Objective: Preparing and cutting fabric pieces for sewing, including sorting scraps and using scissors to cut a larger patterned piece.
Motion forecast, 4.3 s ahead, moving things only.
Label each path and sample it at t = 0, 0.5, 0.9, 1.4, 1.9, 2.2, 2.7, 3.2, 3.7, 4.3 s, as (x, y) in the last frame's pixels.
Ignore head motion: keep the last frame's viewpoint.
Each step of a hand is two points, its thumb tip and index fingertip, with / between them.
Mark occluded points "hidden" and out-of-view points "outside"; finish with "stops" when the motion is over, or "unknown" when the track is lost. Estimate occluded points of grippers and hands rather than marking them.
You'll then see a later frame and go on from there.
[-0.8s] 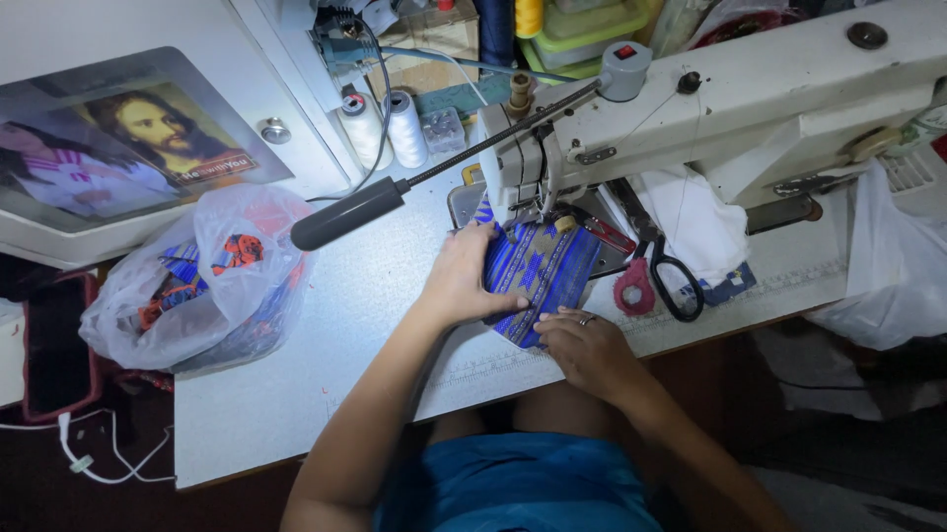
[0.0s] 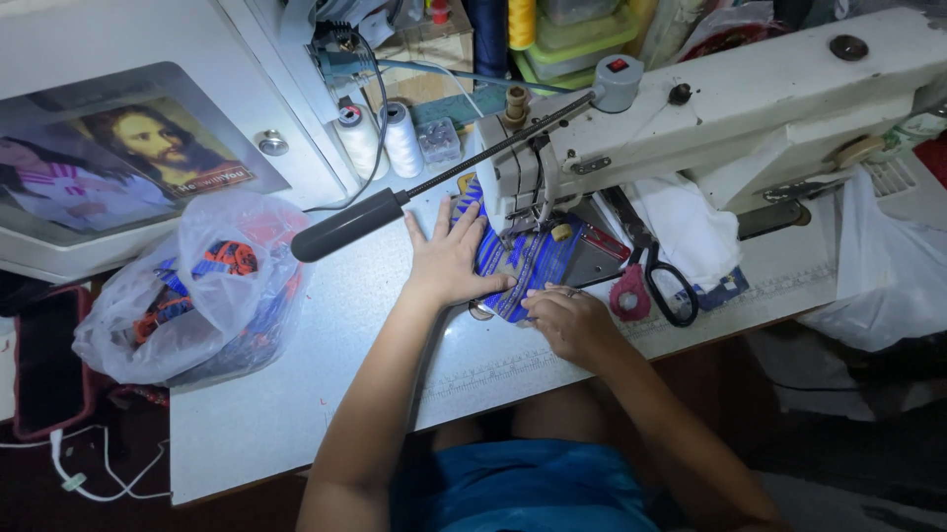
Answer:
blue striped patterned fabric: (521, 260) (514, 255) (511, 251) (503, 240) (497, 237) (495, 235) (485, 222) (483, 219) (482, 218) (474, 202)
left hand: (515, 282)/(483, 222) (511, 289)/(490, 231) (509, 285)/(489, 227) (505, 266)/(485, 209) (508, 287)/(489, 223) (506, 284)/(488, 220) (499, 267)/(484, 204) (505, 273)/(504, 218) (506, 271)/(505, 216) (500, 257)/(500, 207)
right hand: (528, 319)/(531, 317) (531, 316)/(530, 315) (528, 308)/(530, 309) (521, 290)/(524, 290) (525, 294)/(528, 294) (526, 293)/(526, 295) (521, 272)/(518, 275) (524, 275)/(517, 276) (533, 279)/(520, 275) (532, 272)/(514, 259)

